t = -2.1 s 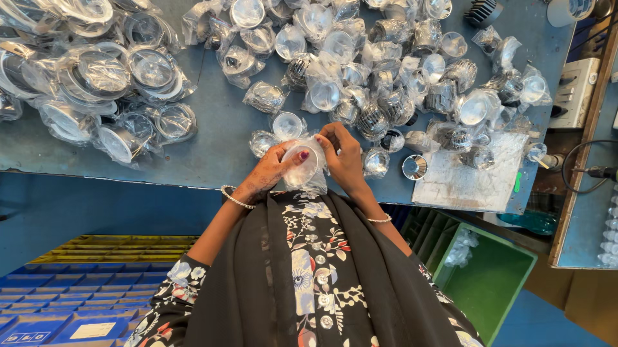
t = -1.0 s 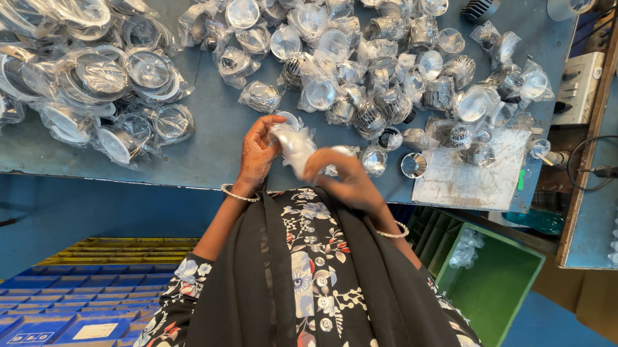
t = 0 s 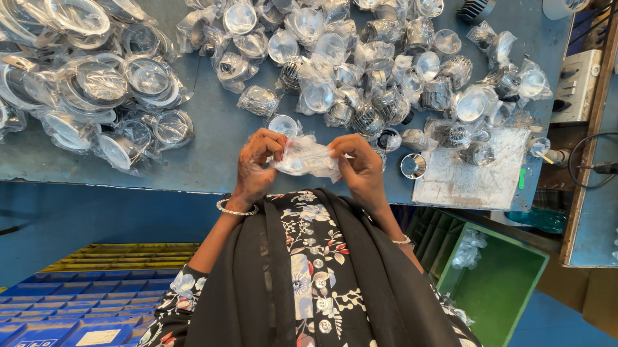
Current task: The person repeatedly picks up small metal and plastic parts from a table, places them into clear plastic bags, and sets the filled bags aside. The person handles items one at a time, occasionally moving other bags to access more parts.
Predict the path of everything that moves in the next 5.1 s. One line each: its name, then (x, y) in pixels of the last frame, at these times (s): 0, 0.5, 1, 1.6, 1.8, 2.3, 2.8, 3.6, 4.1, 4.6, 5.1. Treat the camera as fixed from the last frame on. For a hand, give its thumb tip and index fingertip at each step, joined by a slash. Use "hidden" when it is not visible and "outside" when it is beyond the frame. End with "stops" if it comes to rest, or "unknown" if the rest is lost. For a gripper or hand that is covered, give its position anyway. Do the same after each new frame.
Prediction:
bagged white reflector cup: (299, 157) (300, 167) (320, 179) (311, 159) (304, 157) (311, 143) (305, 159) (316, 159) (302, 144) (315, 142) (298, 141)
left hand: (282, 161)/(280, 158) (301, 176)/(289, 184) (304, 175)/(306, 165) (291, 152)/(300, 143) (289, 153)/(298, 142) (290, 146)/(294, 139) (300, 158)/(304, 143) (310, 164)/(308, 135) (294, 139)/(291, 126) (317, 147)/(309, 124) (288, 138)/(294, 122)
right hand: (338, 160)/(336, 158) (336, 177)/(331, 154) (346, 163)/(335, 158) (324, 165)/(320, 151) (300, 188)/(297, 179) (320, 143)/(314, 132) (315, 155)/(308, 147) (322, 152)/(321, 151) (321, 162)/(326, 143) (318, 163)/(310, 141) (322, 142)/(325, 125)

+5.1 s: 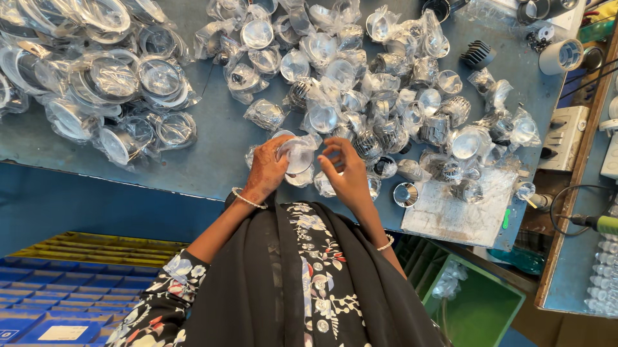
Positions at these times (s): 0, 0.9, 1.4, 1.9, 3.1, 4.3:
bagged white reflector cup: (296, 156) (269, 137) (250, 130) (246, 127) (229, 151) (217, 159)
bare chrome reflector cup: (436, 45) (436, 45) (439, 45) (466, 43) (475, 147) (271, 162)
left hand: (288, 152)/(295, 137) (267, 146)/(276, 125) (245, 136)/(255, 116) (239, 125)/(248, 109) (231, 141)/(199, 129) (260, 140)/(268, 138)
right hand: (320, 160)/(326, 144) (406, 67)/(406, 58) (427, 23)/(441, 30) (474, 36)/(478, 34) (473, 156)/(478, 151) (381, 203)/(397, 191)

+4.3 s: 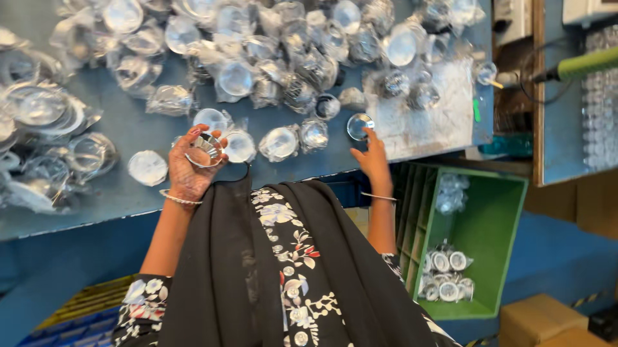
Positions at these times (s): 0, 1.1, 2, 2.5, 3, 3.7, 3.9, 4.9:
bare chrome reflector cup: (204, 149) (221, 144) (263, 120) (263, 120) (263, 120) (269, 123) (274, 121) (161, 152)
reflector cup in clear bag: hidden hidden (338, 46) (270, 139) (271, 136) (231, 125) (231, 121) hidden
bare chrome reflector cup: (360, 126) (346, 129) stops
left hand: (194, 133)/(204, 127) (223, 139)/(226, 120) (234, 124)/(236, 119) (265, 136)/(262, 131) (265, 138)/(273, 136) (236, 123)/(239, 119) (236, 122)/(238, 116) (172, 149)/(164, 127)
right hand: (354, 148)/(366, 129) (352, 121)/(354, 111) (339, 29)/(339, 27) (286, 129)/(280, 127) (282, 129)/(286, 128) (279, 113)/(292, 112) (285, 108)/(291, 108) (183, 127)/(195, 126)

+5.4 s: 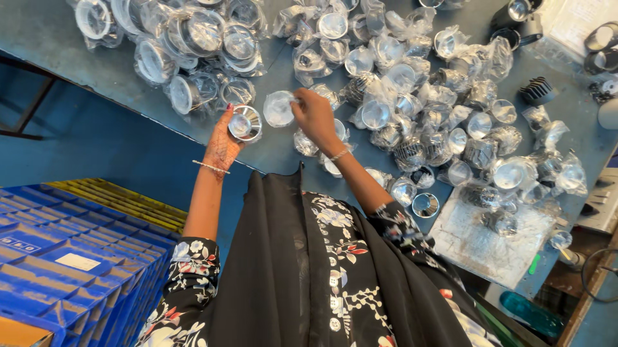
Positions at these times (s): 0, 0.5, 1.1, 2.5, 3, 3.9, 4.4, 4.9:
bare chrome reflector cup: (425, 205) (425, 205) (394, 177) hidden hidden hidden hidden hidden
bagged white reflector cup: (280, 108) (322, 132) (330, 145) (287, 125) (292, 129) (296, 128) (295, 126) (299, 116)
bagged white reflector cup: (333, 164) (333, 164) (333, 164) (333, 164) (333, 164) (333, 164) (332, 138) (317, 124)
bagged silver reflector cup: (377, 180) (377, 180) (377, 180) (336, 160) (344, 142) (349, 141) hidden hidden
left hand: (232, 103)/(246, 101) (318, 134)/(327, 118) (330, 139)/(338, 131) (293, 130)/(295, 111) (296, 132)/(298, 112) (300, 131)/(299, 109) (296, 125)/(294, 106) (301, 119)/(304, 105)
right hand: (287, 104)/(290, 97) (357, 135)/(361, 133) (399, 179)/(401, 174) (337, 155)/(353, 150) (348, 147)/(352, 146) (353, 148)/(356, 145) (338, 132)/(349, 133) (327, 126)/(332, 122)

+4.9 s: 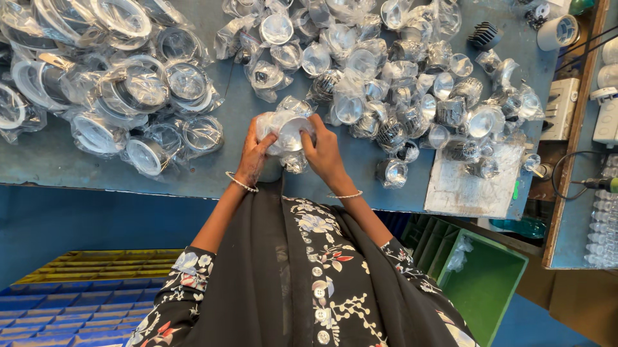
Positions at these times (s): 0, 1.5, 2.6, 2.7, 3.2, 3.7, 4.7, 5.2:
bagged white reflector cup: (295, 134) (275, 139) hidden hidden hidden hidden hidden hidden
bagged white reflector cup: (349, 109) (346, 108) (274, 128) (265, 128) hidden hidden hidden hidden
bagged white reflector cup: hidden hidden (336, 116) (341, 111) (269, 134) (262, 141) (274, 157) (278, 160)
bagged finned metal housing: (295, 106) (295, 106) (295, 106) (295, 106) (295, 106) (295, 106) (326, 92) (331, 95)
bagged black finned heat sink: (327, 85) (327, 85) (327, 85) (327, 85) (327, 85) (327, 85) (349, 68) (348, 69)
left hand: (274, 132)/(272, 116) (272, 138)/(264, 113) (268, 130)/(259, 109) (262, 130)/(252, 109) (258, 133)/(250, 118) (253, 135)/(242, 119) (275, 160)/(268, 136) (275, 158)/(251, 123)
right hand: (303, 132)/(307, 126) (344, 117)/(347, 107) (317, 118)/(326, 112) (321, 112)/(337, 104) (278, 153)/(274, 143) (269, 166)/(262, 156) (335, 116)/(318, 98) (282, 173)/(283, 141)

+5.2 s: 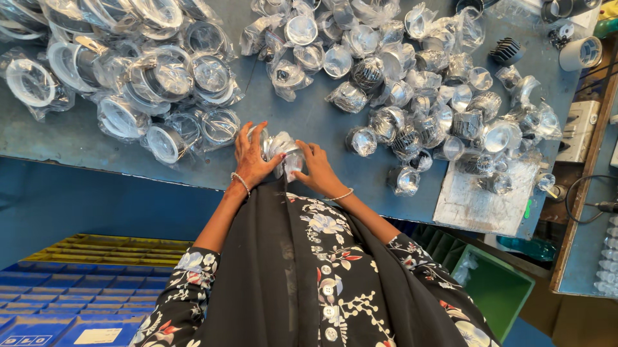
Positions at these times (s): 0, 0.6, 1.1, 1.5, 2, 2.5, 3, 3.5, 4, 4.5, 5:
bagged white reflector cup: (291, 159) (309, 161) stops
bagged white reflector cup: (301, 30) (301, 30) (301, 30) (289, 41) (270, 46) (250, 54) (238, 54) (238, 53) (238, 45) (255, 20) outside
bare chrome reflector cup: outside outside outside outside outside outside (240, 59) (240, 59) (239, 50) (256, 18) outside
reflector cup in clear bag: hidden hidden (269, 4) (269, 4) (269, 4) (269, 4) (270, 11) (279, 16) (277, 27) (290, 10) hidden
left hand: (287, 157)/(267, 121) (288, 152)/(278, 122) (266, 98)/(264, 82) (272, 29)/(280, 28) (281, 37)/(271, 26) (248, 49)/(243, 19) (240, 59)/(226, 40) (241, 62)/(226, 44) (241, 48)/(226, 32) outside outside
right hand: (293, 173)/(296, 141) (327, 162)/(318, 142) (284, 48)/(293, 30) (281, 41)/(286, 27) (273, 40)/(272, 28) (280, 18)/(282, 13) (254, 22)/(259, 1) (272, 24)/outside (265, 40)/(266, 7) outside outside

